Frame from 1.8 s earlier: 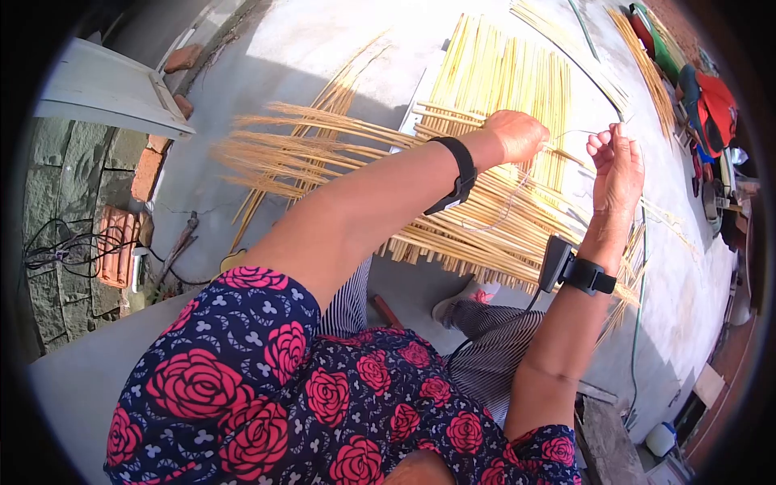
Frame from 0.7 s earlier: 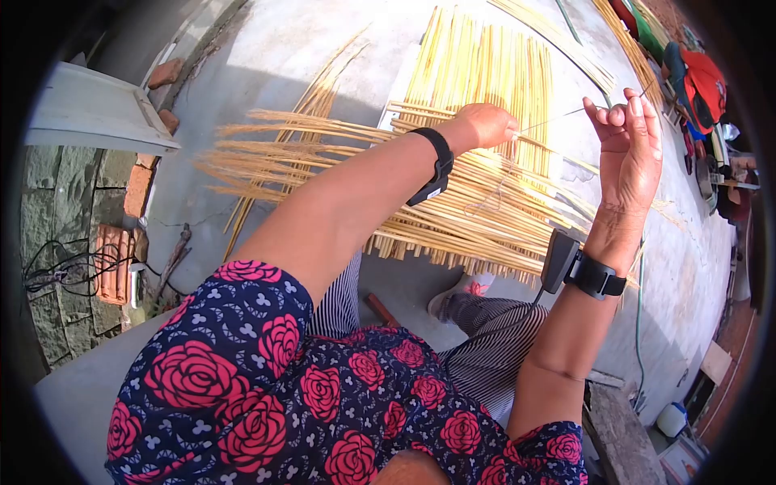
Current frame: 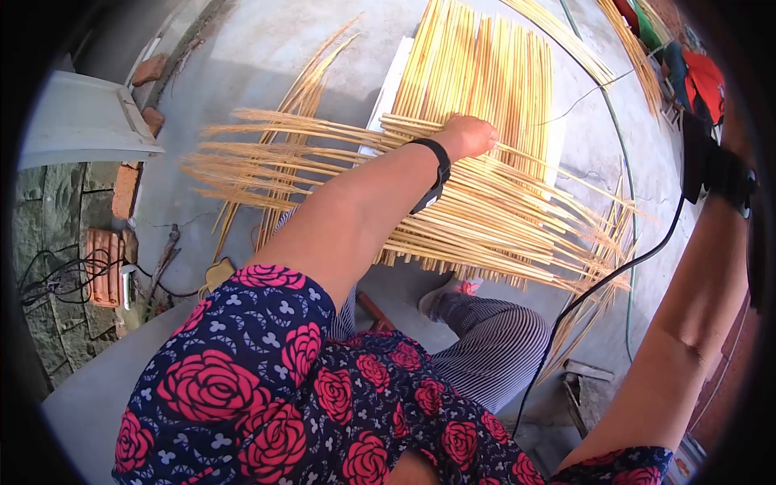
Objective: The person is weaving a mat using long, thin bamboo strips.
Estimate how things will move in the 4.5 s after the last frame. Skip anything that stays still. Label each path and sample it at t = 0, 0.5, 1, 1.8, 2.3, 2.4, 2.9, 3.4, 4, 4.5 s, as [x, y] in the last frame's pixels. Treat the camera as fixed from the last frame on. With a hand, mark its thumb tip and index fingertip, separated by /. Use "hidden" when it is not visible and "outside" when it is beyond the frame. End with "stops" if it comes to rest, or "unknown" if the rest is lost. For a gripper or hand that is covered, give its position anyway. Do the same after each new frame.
needle with thread: [559, 130] [514, 141] [504, 145] [513, 126] [511, 129] [509, 129] [503, 128] [495, 120] stops
left hand: [492, 144]/[486, 148] [495, 140]/[487, 141] [499, 139]/[495, 139] [489, 158]/[484, 155] [495, 166]/[493, 136] [493, 175]/[492, 139] [492, 178]/[491, 139] [488, 176]/[492, 147] [477, 162]/[484, 150] [127, 133]/[139, 120]

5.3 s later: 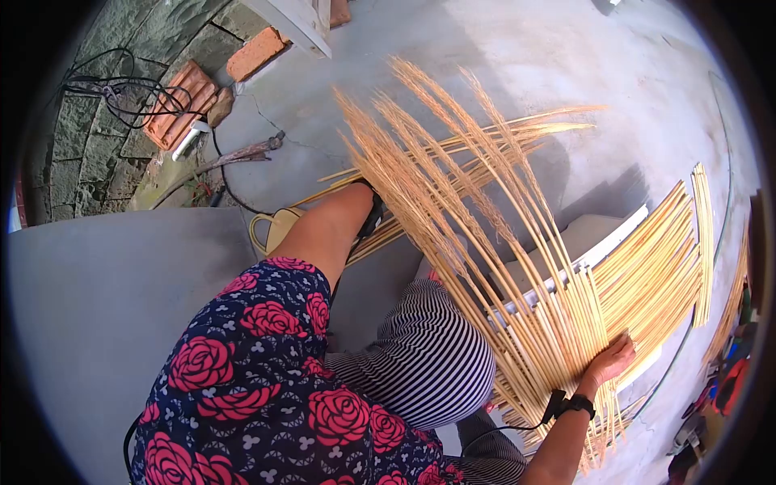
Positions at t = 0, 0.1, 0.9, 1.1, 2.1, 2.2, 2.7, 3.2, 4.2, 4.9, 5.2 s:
small bunch of tasseled straw strips: [418, 153] [428, 153] [418, 126] [420, 120] [346, 90] [341, 96] outside [201, 50] [62, 178] [669, 295] [673, 263]
single thin straw stalk: hidden hidden hidden hidden [356, 84] [355, 87] [333, 31] [279, 89] [332, 90] stops
left hand: [395, 172]/[391, 166] [399, 170]/[394, 164] [368, 137]/[382, 135] [365, 130]/[379, 128] [322, 125]/[329, 122] [317, 128]/[326, 126] [304, 15]/[313, 9] [276, 111]/[274, 102] [229, 176]/[237, 161] [673, 344]/[679, 330] [680, 331]/[686, 321]

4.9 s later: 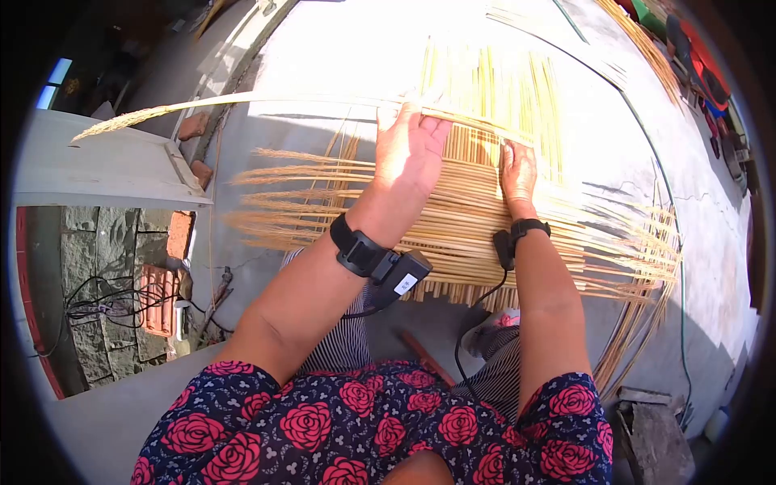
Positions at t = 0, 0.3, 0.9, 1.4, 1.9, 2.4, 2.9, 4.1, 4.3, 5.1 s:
needle with thread: [506, 143] [509, 139] [501, 156] [547, 154] [561, 153] [581, 147] [581, 158] [596, 166] [575, 168] [495, 182]
small bunch of tasseled straw strips: [333, 99] [319, 91] [313, 83] [367, 105] [373, 125] [378, 138] [400, 151] [367, 138] [367, 147] [375, 157]
left hand: [414, 93]/[425, 83] [407, 83]/[420, 72] [422, 77]/[422, 70] [472, 116]/[474, 111] [488, 130]/[495, 131] [506, 129]/[500, 112] [490, 162]/[494, 139] [483, 141]/[477, 128] [475, 139]/[471, 128] [479, 158]/[472, 153]
right hand: [509, 146]/[510, 141] [512, 146]/[512, 140] [505, 165]/[505, 154] [551, 158]/[545, 149] [567, 160]/[559, 153] [589, 160]/[578, 146] [587, 162]/[580, 157] [597, 171]/[589, 164] [577, 168]/[570, 170] [490, 190]/[491, 188]

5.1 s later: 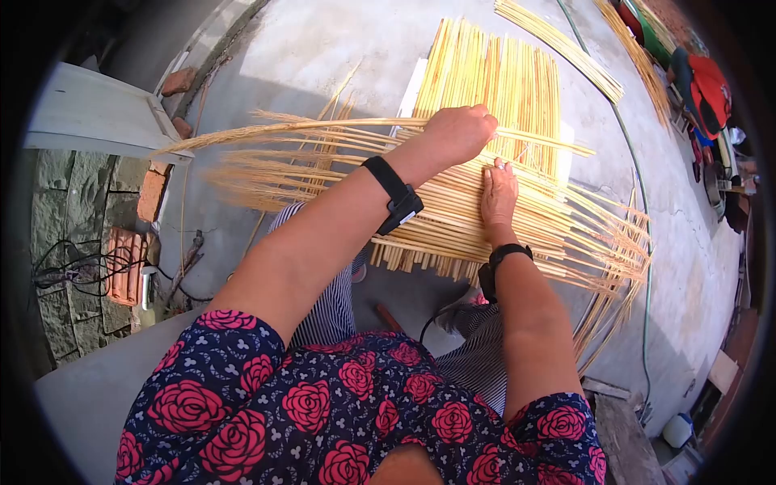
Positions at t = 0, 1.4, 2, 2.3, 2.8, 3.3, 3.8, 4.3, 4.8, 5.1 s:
needle with thread: [492, 164] hidden hidden hidden hidden hidden hidden [506, 160] [509, 165] [495, 173]
small bunch of tasseled straw strips: [388, 121] [429, 125] [433, 124] [435, 124] [437, 124] [434, 124] [435, 124] [416, 120] [399, 118] [408, 118]
right hand: [487, 171]/[487, 169] [486, 174]/[488, 171] [486, 174]/[489, 170] [487, 175]/[490, 171] [488, 176]/[488, 173] [487, 174]/[489, 172] [487, 175]/[490, 173] [506, 167]/[508, 164] [506, 171]/[504, 175] [498, 177]/[505, 187]

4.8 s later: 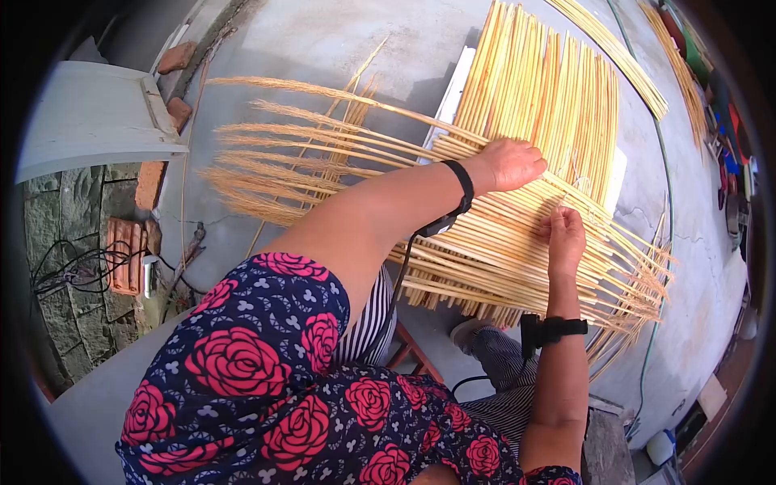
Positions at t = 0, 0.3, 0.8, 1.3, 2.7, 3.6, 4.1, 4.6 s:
needle with thread: [560, 204] [543, 210] [549, 196] [547, 190] [547, 187] [551, 180] [551, 171] [549, 173]
small bunch of tasseled straw strips: [436, 124] [448, 127] [452, 129] [452, 129] [451, 129] [453, 135] stops
right hand: [556, 210]/[553, 214] [547, 217]/[550, 227] [549, 205]/[551, 200] [547, 204]/[550, 196] [546, 199]/[547, 195] [550, 188]/[551, 193] [551, 171]/[549, 185] [554, 176]/[547, 183]

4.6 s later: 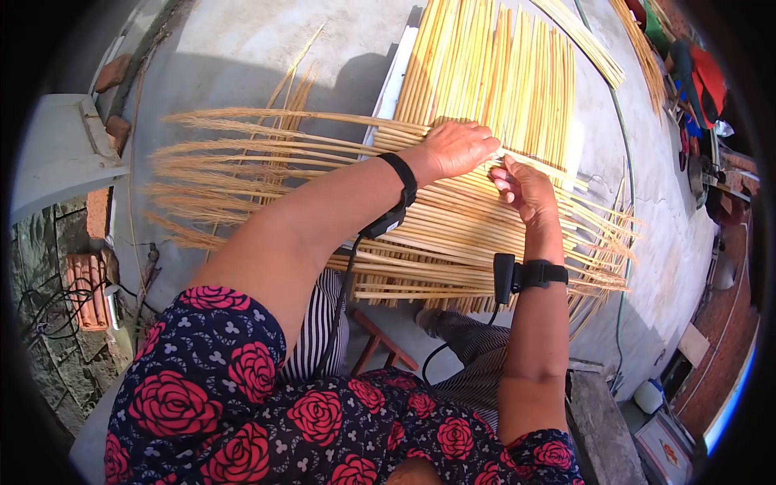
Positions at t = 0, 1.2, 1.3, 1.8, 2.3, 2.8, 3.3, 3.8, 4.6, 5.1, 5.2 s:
needle with thread: [503, 155] [505, 120] [515, 79] [601, 22] [549, 86] [505, 137] [522, 128] [525, 120] [538, 126] stops
small bunch of tasseled straw strips: [398, 125] [393, 127] [395, 126] [391, 129] [388, 129] [389, 129] [390, 126] [382, 133] [411, 140] [400, 138] [399, 137]
left hand: [485, 154]/[487, 148] [490, 155]/[485, 150] [484, 166]/[481, 162] [489, 163]/[486, 158] [485, 160]/[485, 157] [493, 162]/[487, 155] [491, 163]/[486, 157] [487, 164]/[487, 157] [491, 170]/[503, 160] [492, 193]/[506, 168] [487, 197]/[505, 167]
right hand: [508, 158]/[501, 165] [504, 123]/[509, 127] [516, 79]/[522, 86] [599, 24]/[597, 38] unknown

